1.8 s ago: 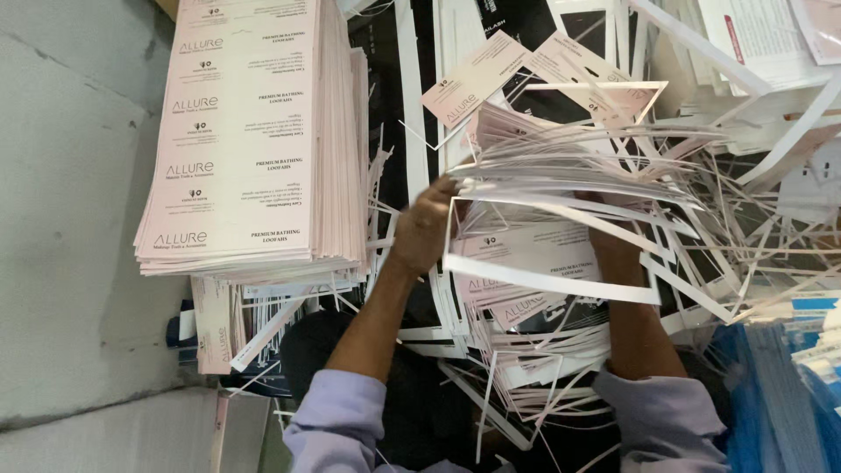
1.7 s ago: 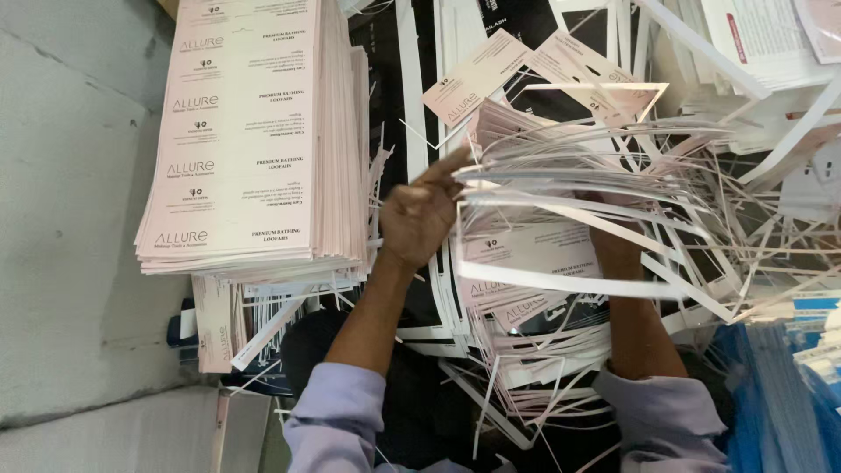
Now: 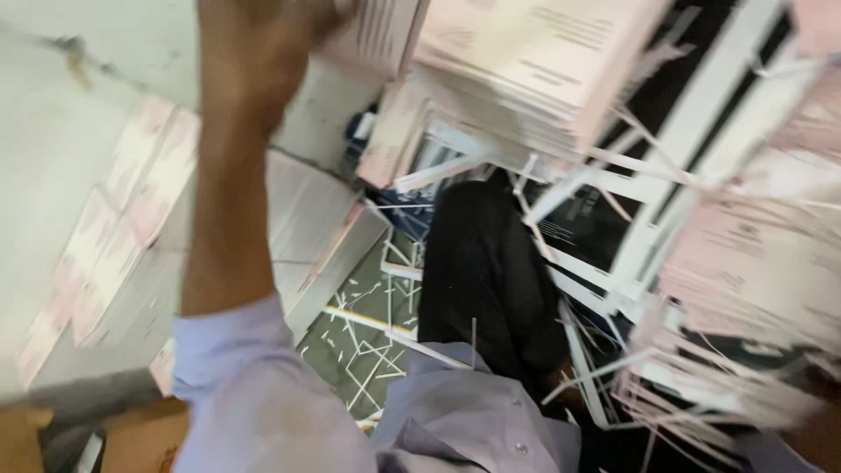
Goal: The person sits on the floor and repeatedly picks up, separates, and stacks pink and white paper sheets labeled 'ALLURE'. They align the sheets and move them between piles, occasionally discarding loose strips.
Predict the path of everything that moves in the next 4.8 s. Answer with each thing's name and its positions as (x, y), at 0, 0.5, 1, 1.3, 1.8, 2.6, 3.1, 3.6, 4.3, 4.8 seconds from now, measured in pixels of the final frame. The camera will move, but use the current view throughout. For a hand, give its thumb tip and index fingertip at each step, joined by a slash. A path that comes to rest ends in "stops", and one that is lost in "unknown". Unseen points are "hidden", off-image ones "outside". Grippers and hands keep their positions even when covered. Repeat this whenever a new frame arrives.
stack of pink ALLURE cards: hidden (386, 118) (397, 147) stops
single pink ALLURE hang card: hidden hidden hidden hidden hidden hidden hidden (771, 45) (799, 116) (799, 116)

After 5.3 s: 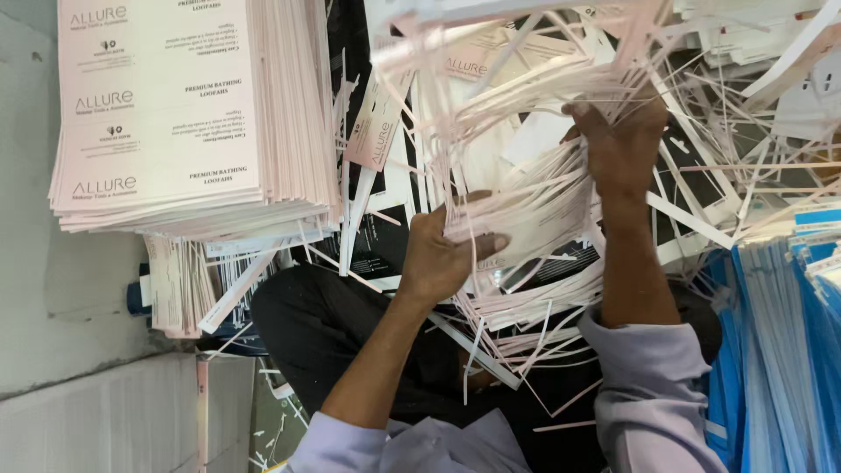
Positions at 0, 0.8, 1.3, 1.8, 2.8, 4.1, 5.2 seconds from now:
bundle of die-cut pink sheets with trim strips: (526, 158) (517, 170) (506, 155) (493, 161) (503, 179) (507, 164) (524, 176)
stack of pink ALLURE cards: hidden (516, 227) (521, 237) (503, 244) (504, 243) (506, 189) (528, 223)
left hand: (505, 241)/(492, 200) (478, 218)/(470, 178) (477, 236)/(472, 197) (456, 243)/(463, 204) (461, 239)/(464, 228) (464, 171)/(462, 157) (466, 188)/(478, 181)
right hand: (583, 98)/(604, 73) (581, 175)/(590, 97) (555, 138)/(572, 102) (553, 134)/(567, 110) (580, 155)/(589, 132) (539, 172)/(589, 90) (510, 229)/(509, 191)

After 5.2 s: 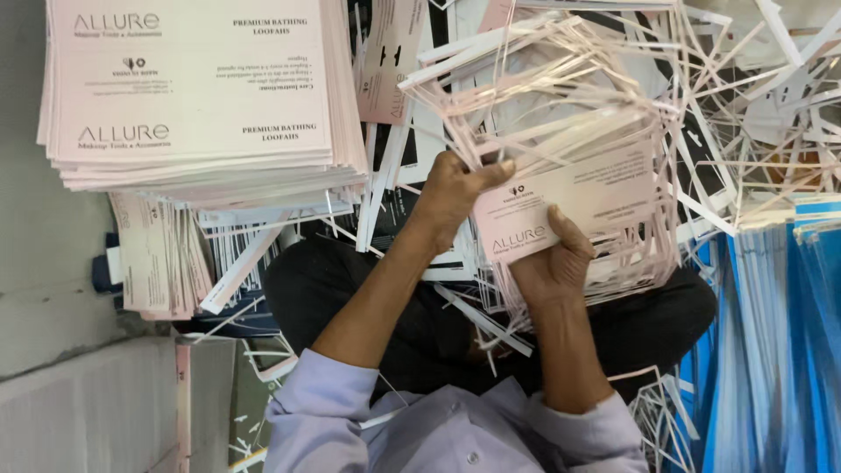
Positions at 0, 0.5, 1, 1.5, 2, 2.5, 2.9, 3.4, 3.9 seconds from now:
bundle of die-cut pink sheets with trim strips: (565, 158) (577, 145) (564, 151) (582, 157) (587, 162) (603, 213) (618, 217) (617, 235) (597, 222)
stack of pink ALLURE cards: (565, 204) (570, 195) (585, 224) (598, 200) (582, 170) (543, 137) (533, 132) (516, 169) (421, 267)
left hand: (510, 165)/(513, 160) (530, 166)/(518, 140) (509, 152)/(510, 149) (527, 172)/(504, 141) (545, 200)/(529, 176) (509, 167)/(499, 140) (477, 155)/(465, 130) (482, 185)/(466, 155) (389, 274)/(385, 243)
right hand: (550, 209)/(540, 172) (545, 200)/(550, 166) (591, 229)/(579, 227) (615, 199)/(587, 184) (576, 196)/(538, 165) (559, 192)/(549, 181) (541, 225)/(554, 168) (521, 201)/(526, 190) (558, 188)/(555, 195)

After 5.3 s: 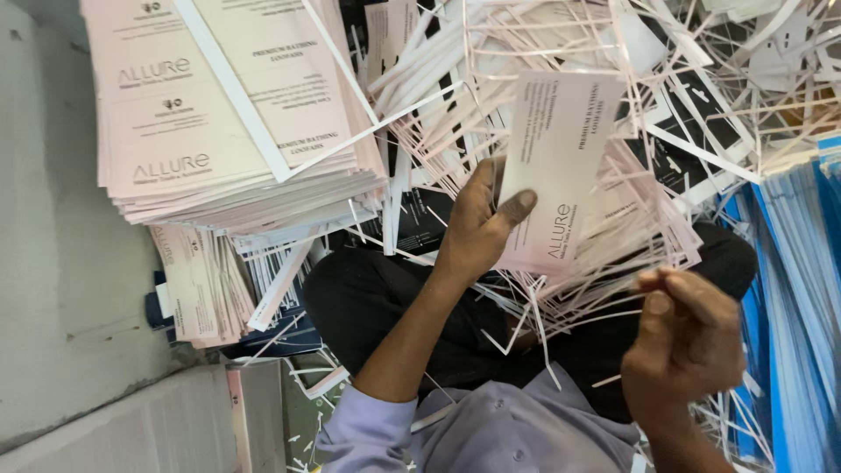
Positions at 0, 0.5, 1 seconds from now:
stack of pink ALLURE cards: (557, 171) (744, 172) (708, 141)
left hand: (535, 189)/(528, 164) (499, 151)/(513, 142) (605, 215)/(573, 158)
right hand: (637, 268)/(670, 232) (720, 206)/(737, 173) (698, 189)/(690, 155)

